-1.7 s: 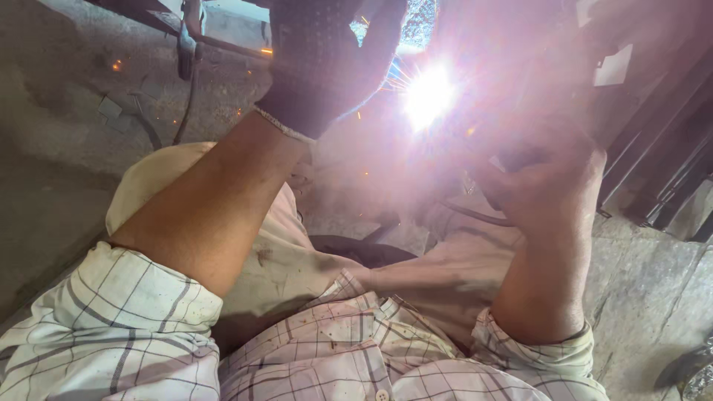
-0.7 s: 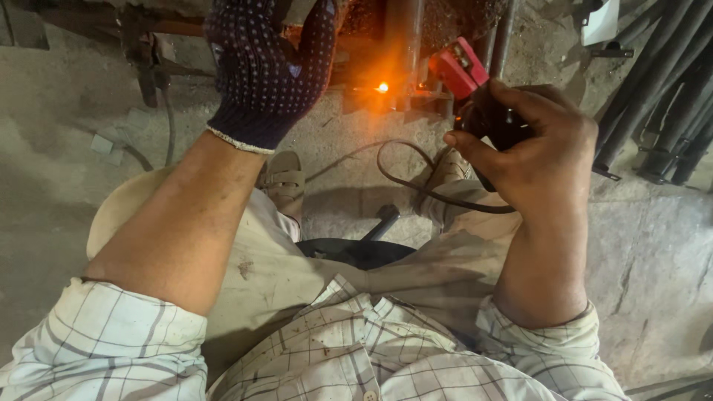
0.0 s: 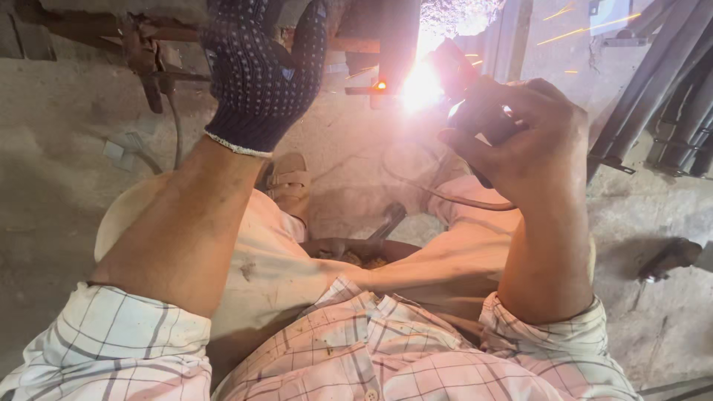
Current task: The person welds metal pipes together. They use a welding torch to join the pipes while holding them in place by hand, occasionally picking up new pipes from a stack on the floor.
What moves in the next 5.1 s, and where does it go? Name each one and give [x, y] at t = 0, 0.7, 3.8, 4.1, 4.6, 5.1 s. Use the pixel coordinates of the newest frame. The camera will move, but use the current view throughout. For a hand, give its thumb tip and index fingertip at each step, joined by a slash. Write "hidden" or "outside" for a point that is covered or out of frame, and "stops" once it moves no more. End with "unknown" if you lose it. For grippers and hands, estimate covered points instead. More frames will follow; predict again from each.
red and black welding electrode holder: [474, 100] [474, 99] [432, 92] [446, 101] [442, 99] [673, 78]
right hand: [450, 133]/[469, 116] [453, 137]/[472, 111] [402, 140]/[428, 97] [410, 134]/[430, 89] [411, 136]/[429, 119] outside/[673, 27]

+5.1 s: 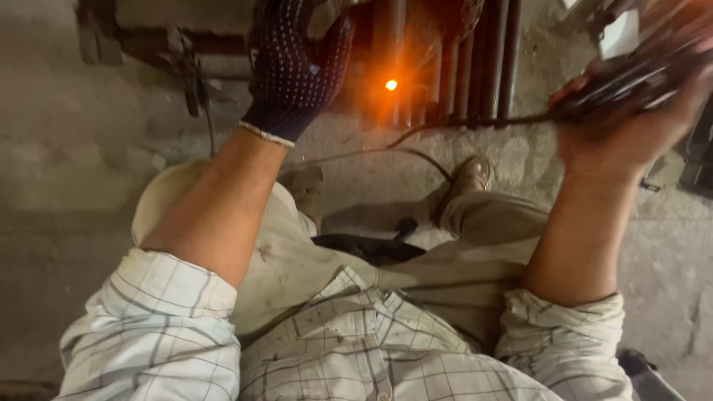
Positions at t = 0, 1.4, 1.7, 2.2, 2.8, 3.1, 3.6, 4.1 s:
red and black welding electrode holder: [635, 84] [552, 164] [568, 173] [574, 156] [578, 134] [585, 126] [573, 138] [553, 113]
dark steel pipe with end tab: [390, 47] outside [666, 95] stops
dark steel pipe: hidden hidden hidden [453, 18] [463, 16] outside outside outside
left hand: [348, 17]/outside outside outside [410, 95]/[399, 105] [454, 99]/[429, 83] [460, 59]/[475, 65] outside [344, 120]/[331, 96]
right hand: [701, 78]/[628, 46] [565, 163]/[548, 162] [584, 171]/[560, 168] [593, 158]/[569, 153] [598, 142]/[573, 134] [601, 132]/[577, 127] [591, 135]/[567, 135] [574, 99]/[547, 108]

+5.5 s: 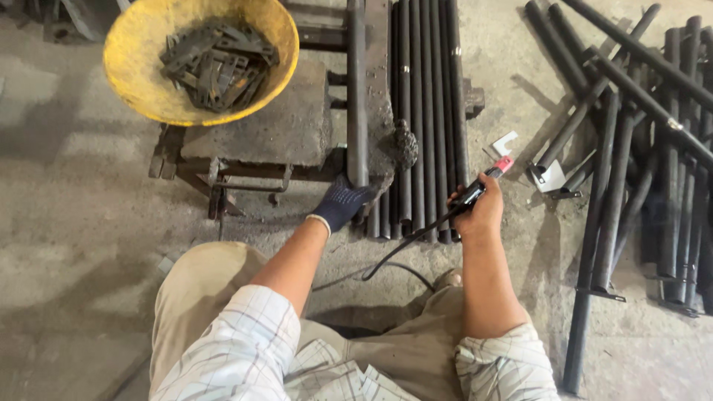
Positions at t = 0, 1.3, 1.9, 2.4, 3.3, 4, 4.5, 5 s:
red and black welding electrode holder: [477, 189] [481, 180] [480, 179] [482, 176] [480, 175] [481, 176] [482, 178] [486, 186]
dark steel pipe: [356, 89] [360, 149] [362, 160] [364, 163] [361, 166] [361, 166] [368, 126] [368, 126]
left hand: [375, 189]/[354, 177] [348, 164]/[359, 170] [366, 171]/[365, 177] [340, 150]/[351, 161] [362, 171]/[360, 173] [351, 160]/[359, 166] [319, 151]/[312, 154] [218, 99]/[208, 98]
right hand: [483, 175]/[476, 183] [487, 168]/[481, 175] [486, 167]/[480, 174] [494, 165]/[484, 169] [491, 164]/[483, 174] [492, 167]/[482, 174] [489, 171]/[478, 177] [488, 184]/[481, 189]

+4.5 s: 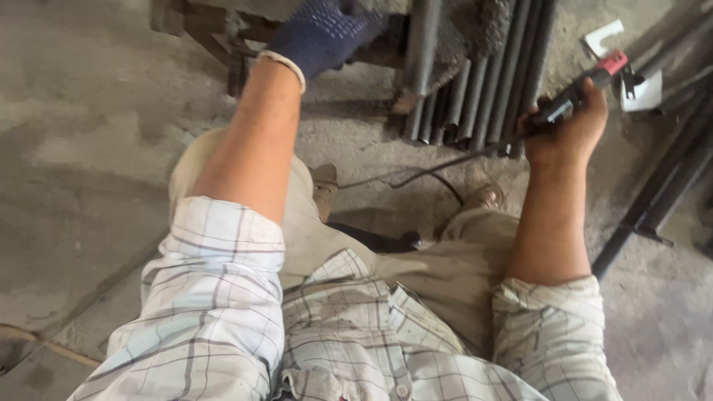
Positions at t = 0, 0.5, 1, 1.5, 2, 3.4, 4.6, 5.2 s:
red and black welding electrode holder: [574, 95] [574, 107] [570, 104] [578, 108] [577, 105] [484, 112] [487, 113] [455, 127]
flat metal tab: hidden hidden hidden outside outside [423, 91] [425, 95] [414, 95]
left hand: [372, 19]/[360, 24] outside outside outside outside [386, 86]/[383, 81] [390, 89]/[382, 89] [385, 97]/[387, 88]
right hand: [591, 86]/[567, 92] [577, 104]/[564, 108] [575, 99]/[560, 106] [582, 103]/[568, 106] [581, 101]/[569, 106] [459, 145]/[495, 115] [461, 141]/[500, 117] [428, 155]/[468, 126]

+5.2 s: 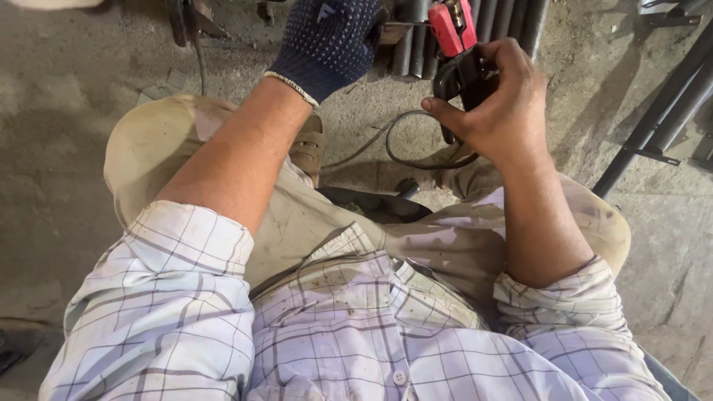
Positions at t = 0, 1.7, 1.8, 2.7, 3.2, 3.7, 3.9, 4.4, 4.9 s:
red and black welding electrode holder: [461, 65] [457, 65] [474, 62] [627, 38] [511, 36] [468, 55] [467, 55] [476, 62] [474, 60]
flat metal tab: [408, 23] hidden hidden [427, 41] [431, 47] [413, 48] [415, 49] hidden hidden
right hand: [428, 103]/[478, 63] [426, 96]/[464, 71] [442, 79]/[471, 63] [668, 16]/[612, 19] [503, 83]/[546, 27] [461, 112]/[495, 42] [463, 111]/[492, 41] stops

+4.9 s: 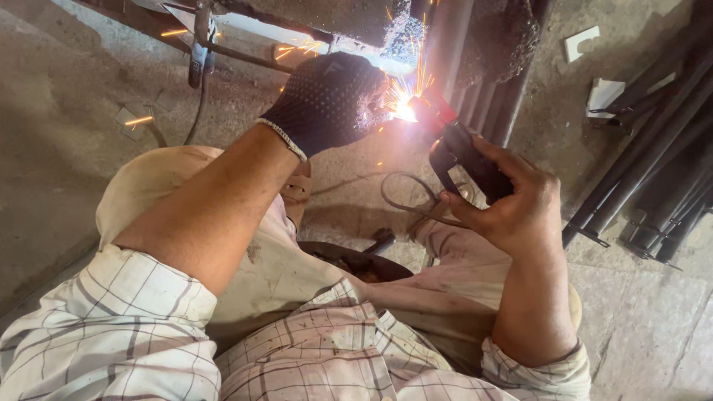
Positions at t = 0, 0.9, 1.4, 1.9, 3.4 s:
red and black welding electrode holder: [459, 147] [458, 147] [492, 138] [487, 157] [483, 169]
left hand: [390, 108]/[375, 88] [389, 114]/[374, 93] [387, 47]/[369, 51] unknown
right hand: [446, 194]/[475, 137] [451, 195]/[480, 136] [473, 190]/[513, 140] [469, 197]/[503, 149] [466, 202]/[501, 155]

